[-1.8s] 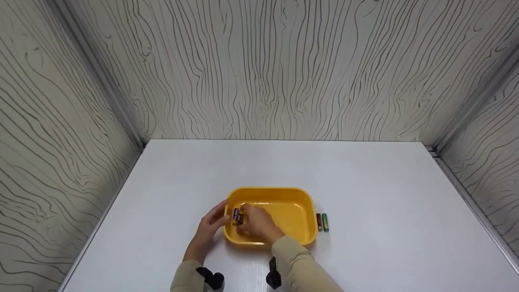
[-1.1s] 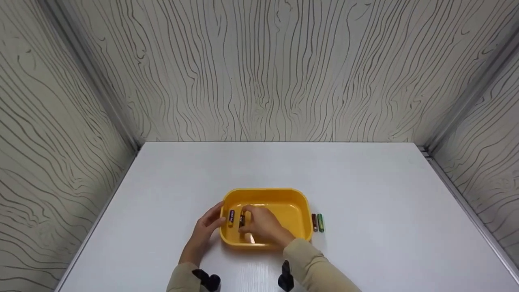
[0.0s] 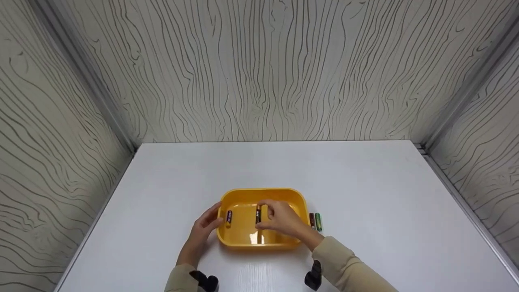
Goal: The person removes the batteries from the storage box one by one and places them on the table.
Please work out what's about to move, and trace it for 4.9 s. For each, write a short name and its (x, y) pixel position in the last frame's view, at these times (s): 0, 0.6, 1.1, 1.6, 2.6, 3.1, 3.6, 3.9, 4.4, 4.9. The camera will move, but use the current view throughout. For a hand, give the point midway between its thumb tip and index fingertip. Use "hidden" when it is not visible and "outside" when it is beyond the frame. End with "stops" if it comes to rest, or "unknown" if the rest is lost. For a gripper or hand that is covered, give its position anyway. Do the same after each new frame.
black and orange battery: (259, 215) (277, 213) (293, 212) (310, 208) (326, 219) stops
right hand: (262, 222) (279, 222) (296, 219) (313, 216) (328, 226) (329, 225) (328, 228) (327, 228) (326, 225) (322, 222)

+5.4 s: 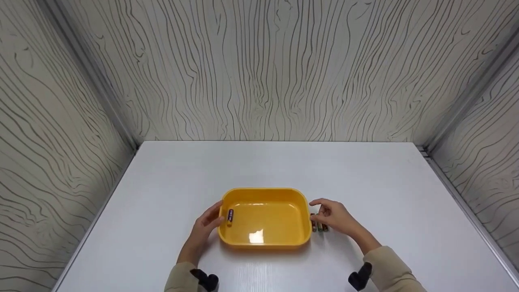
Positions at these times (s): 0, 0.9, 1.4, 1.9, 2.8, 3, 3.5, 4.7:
right hand: (316, 219) (299, 219) (283, 223) (268, 226) (254, 224) (250, 224) (243, 226) (237, 225)

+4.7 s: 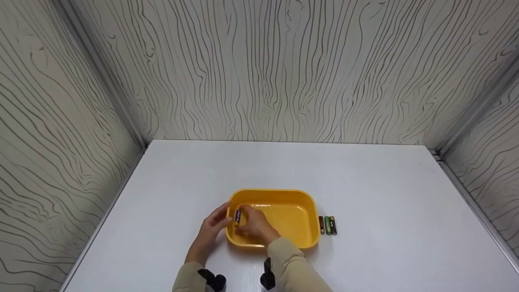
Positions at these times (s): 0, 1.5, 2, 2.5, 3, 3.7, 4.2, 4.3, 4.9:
blue and yellow battery: (238, 217) (239, 216) (243, 216) (251, 216) (262, 215) (285, 215) (301, 211) (305, 210) (326, 211)
right hand: (243, 225) (243, 227) (247, 227) (256, 228) (267, 226) (289, 225) (305, 220) (309, 219) (330, 220)

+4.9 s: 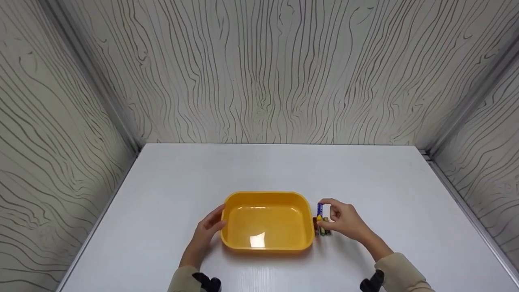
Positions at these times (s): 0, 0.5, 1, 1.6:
blue and yellow battery: (319, 212) (328, 219) (334, 226) (333, 226)
right hand: (324, 221) (332, 228) (337, 233) (338, 235)

